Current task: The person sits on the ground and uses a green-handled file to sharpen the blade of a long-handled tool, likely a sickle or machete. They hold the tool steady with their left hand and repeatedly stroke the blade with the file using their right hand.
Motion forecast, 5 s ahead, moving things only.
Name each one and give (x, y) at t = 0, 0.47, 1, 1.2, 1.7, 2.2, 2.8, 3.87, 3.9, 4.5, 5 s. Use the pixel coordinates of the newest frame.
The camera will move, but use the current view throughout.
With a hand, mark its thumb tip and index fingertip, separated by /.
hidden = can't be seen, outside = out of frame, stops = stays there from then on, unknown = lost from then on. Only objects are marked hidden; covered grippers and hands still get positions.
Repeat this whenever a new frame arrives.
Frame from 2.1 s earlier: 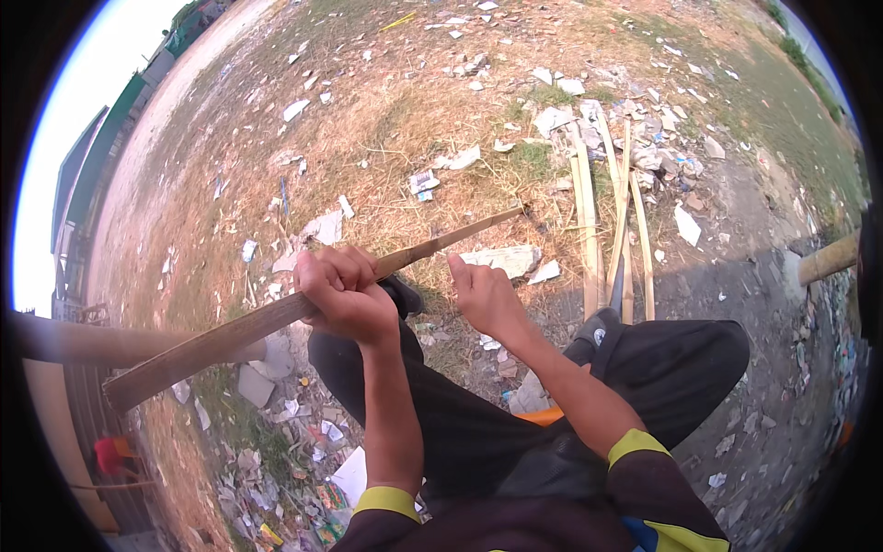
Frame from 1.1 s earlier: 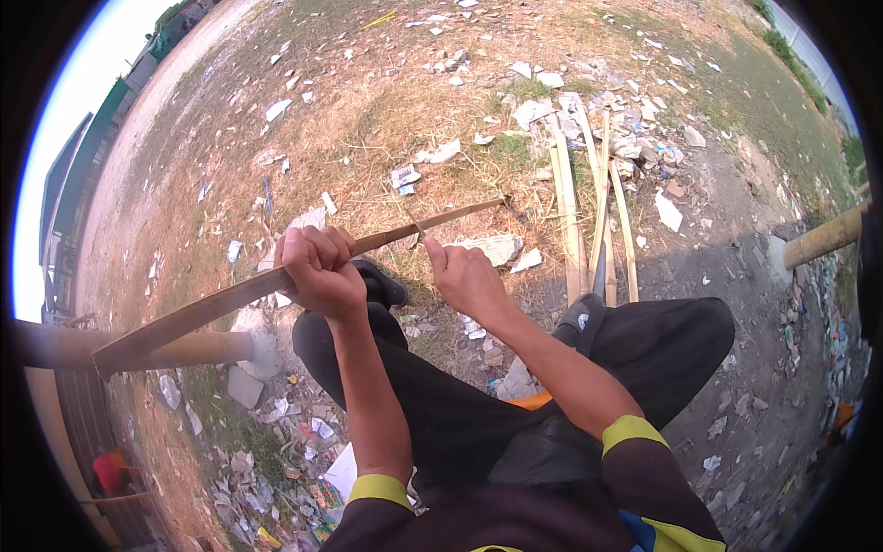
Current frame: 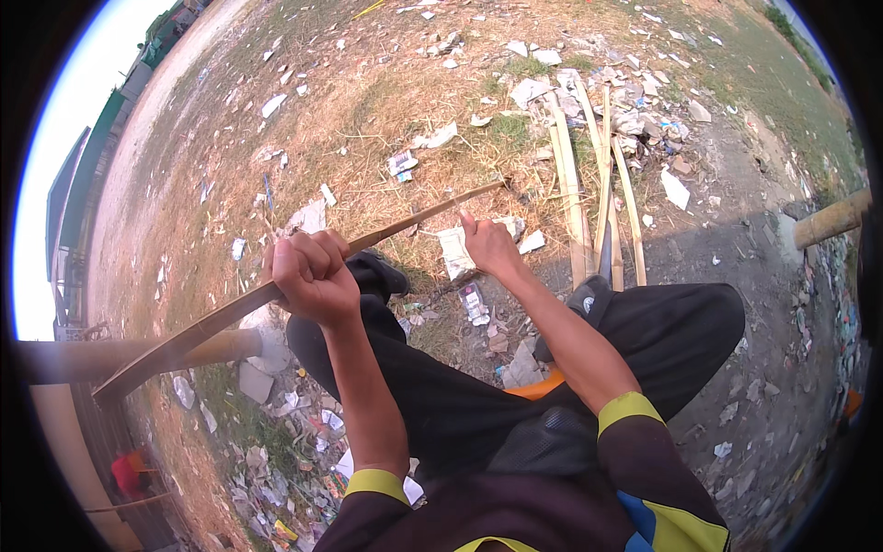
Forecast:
long brown bamboo strip: (356, 246) (347, 247) (341, 247) (343, 246) (345, 255) (342, 247) (313, 272) (317, 291) (317, 293) (323, 293) (333, 289)
green-handled blade tool: (461, 214) (449, 206) (469, 213) (398, 229) (398, 240) (448, 228) (496, 182) (400, 262) (399, 264) (503, 235) (396, 276)
left hand: (281, 242)/(299, 278) (272, 243)/(291, 278) (255, 240)/(294, 271) (255, 241)/(295, 272) (269, 240)/(293, 276) (271, 238)/(293, 270) (209, 274)/(252, 308) (227, 333)/(274, 345) (225, 333)/(270, 345) (235, 311)/(275, 332) (233, 310)/(282, 331)
right hand: (465, 211)/(477, 242) (457, 205)/(472, 232) (471, 215)/(481, 248) (402, 229)/(431, 271) (405, 240)/(429, 270) (448, 233)/(467, 263) (498, 196)/(501, 198) (416, 282)/(430, 275) (413, 282)/(426, 275) (501, 242)/(511, 241) (409, 304)/(420, 290)

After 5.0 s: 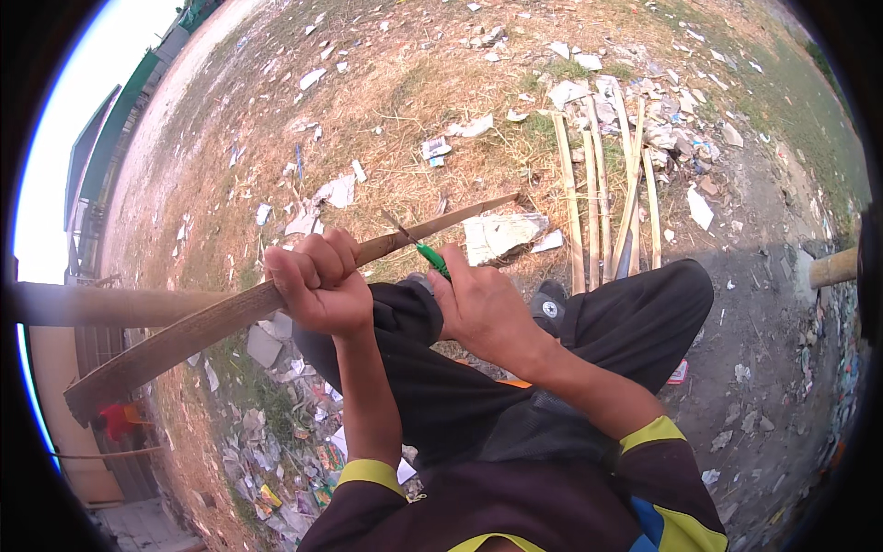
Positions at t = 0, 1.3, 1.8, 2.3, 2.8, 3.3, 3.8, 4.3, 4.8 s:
long brown bamboo strip: (366, 251) (380, 255) (374, 252) (369, 249) (391, 257) (393, 263) (379, 261) (381, 242) (371, 244)
green-handled blade tool: (425, 250) (486, 220) (482, 215) (450, 241) (447, 250) (451, 257) (444, 256) (483, 222) (464, 228)
left hand: (264, 258)/(308, 286) (283, 269)/(321, 295) unknown
right hand: (434, 279)/(446, 267) (489, 236)/(500, 232) (489, 234)/(498, 228) (457, 264)/(468, 262) (458, 274)/(472, 269) (459, 282)/(471, 274) (455, 272)/(467, 266) (486, 242)/(497, 240) (474, 246)/(482, 245)

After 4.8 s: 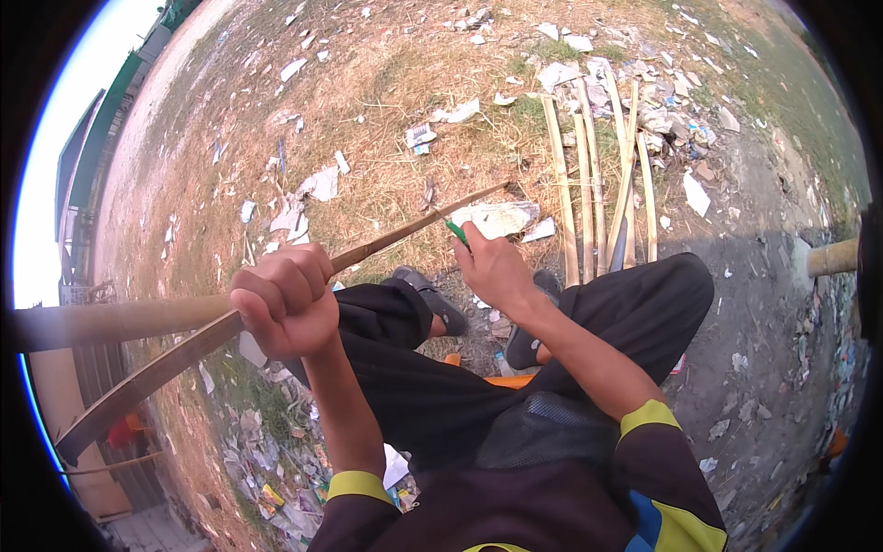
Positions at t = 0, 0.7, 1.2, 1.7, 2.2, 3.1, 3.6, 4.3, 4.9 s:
long brown bamboo strip: (342, 261) (333, 262) (332, 266) (359, 276) (344, 275) (336, 274) (315, 271) (368, 292) (361, 271)
green-handled blade tool: (451, 225) (453, 221) (430, 225) (418, 256) (448, 235) (463, 219) (448, 213) (551, 229) (417, 244)
left hand: (230, 301)/(276, 317) (211, 288)/(258, 306) (220, 284)/(268, 307) (256, 309)/(301, 325) (238, 308)/(282, 322) (220, 310)/(269, 323) (214, 285)/(252, 306) (291, 345)/(298, 335) (244, 284)/(296, 316)
right hand: (462, 243)/(472, 241) (471, 231)/(481, 230) (440, 244)/(451, 247) (431, 282)/(443, 272) (452, 260)/(464, 252) (481, 230)/(491, 229) (468, 225)/(479, 221) (547, 234)/(557, 232) (427, 276)/(441, 264)

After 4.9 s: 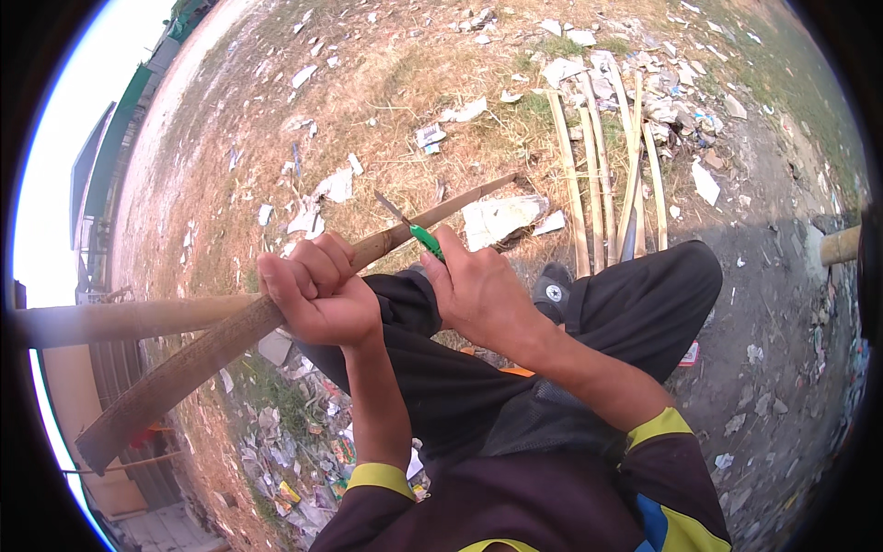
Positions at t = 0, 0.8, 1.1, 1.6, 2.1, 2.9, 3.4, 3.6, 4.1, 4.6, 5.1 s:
long brown bamboo strip: (362, 254) (383, 278) (385, 272) (374, 276) (360, 266) (334, 243) (355, 250) (357, 252) (347, 244) (348, 260) (358, 258)
green-handled blade tool: (418, 232) (439, 258) (445, 249) (459, 239) (446, 231) (497, 191) (530, 214) (481, 194) (471, 187) (427, 228) (421, 244)
left hand: (256, 266)/(303, 297) (303, 315)/(326, 330) (303, 308)/(329, 327) (283, 307)/(314, 326) (265, 278)/(298, 309) (243, 248)/(274, 277) (269, 253)/(300, 285) (269, 263)/(299, 293) (249, 253)/(287, 283) (253, 278)/(293, 304) (268, 287)/(301, 305)
right hand: (427, 261)/(441, 250) (452, 282)/(466, 273) (460, 274)/(472, 264) (471, 256)/(482, 247) (470, 243)/(479, 237) (504, 197)/(508, 192) (529, 213)/(541, 211) (484, 211)/(496, 210) (474, 203)/(484, 211) (437, 248)/(453, 249) (433, 261)/(450, 258)

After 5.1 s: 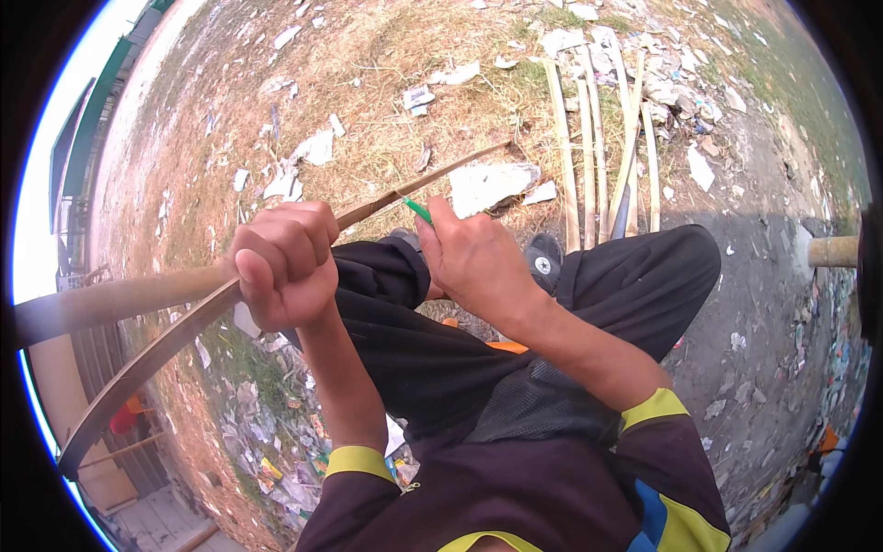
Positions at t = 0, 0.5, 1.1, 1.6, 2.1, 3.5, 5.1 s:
long brown bamboo strip: (345, 221) (339, 221) (326, 208) (312, 205) (292, 219) (307, 225) (338, 224)
green-handled blade tool: (413, 206) (458, 190) (461, 170) (525, 190) (398, 161) (407, 202) (409, 205)
left hand: (235, 260)/(276, 278) (223, 242)/(268, 269) (211, 236)/(255, 261) (197, 231)/(239, 253) (191, 238)/(234, 263) (202, 256)/(249, 273) (221, 250)/(273, 277)
right hand: (426, 226)/(445, 223) (464, 205)/(478, 208) (470, 188)/(482, 191) (522, 197)/(532, 199) (408, 179)/(419, 177) (417, 217)/(432, 219) (423, 223)/(440, 222)

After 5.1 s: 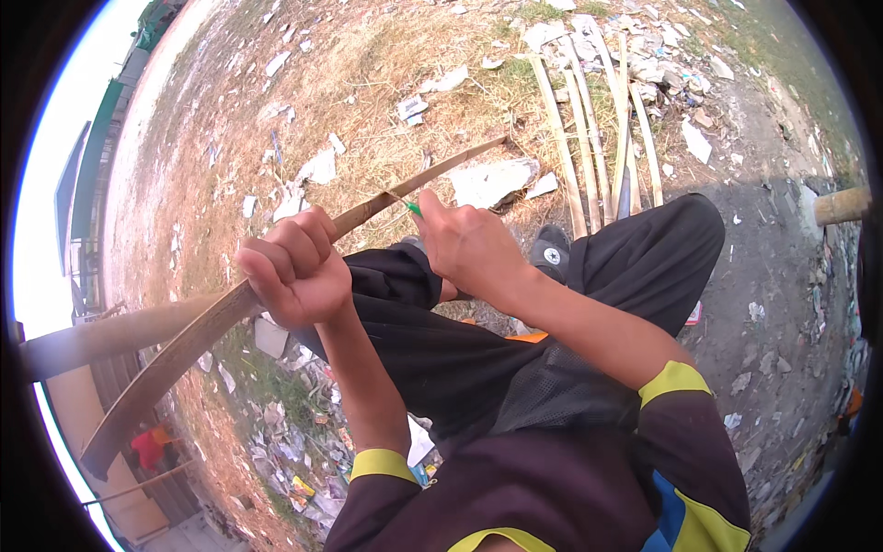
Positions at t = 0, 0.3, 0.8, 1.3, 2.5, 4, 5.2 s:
long brown bamboo strip: (344, 224) (337, 232) (334, 232) (332, 227) (309, 236) (325, 220) (317, 221)
green-handled blade tool: (411, 206) (431, 195) (435, 185) (441, 192) (418, 186) (417, 198) (423, 182)
left hand: (237, 255)/(287, 279) (243, 263)/(287, 283) (230, 254)/(271, 276) (229, 260)/(271, 279) (219, 268)/(259, 286) (230, 283)/(279, 282) (234, 258)/(271, 271)
right hand: (426, 221)/(443, 219) (451, 216)/(457, 212) (443, 201)/(456, 199) (454, 202)/(466, 200) (433, 197)/(443, 193) (430, 201)/(444, 214) (437, 182)/(462, 200)

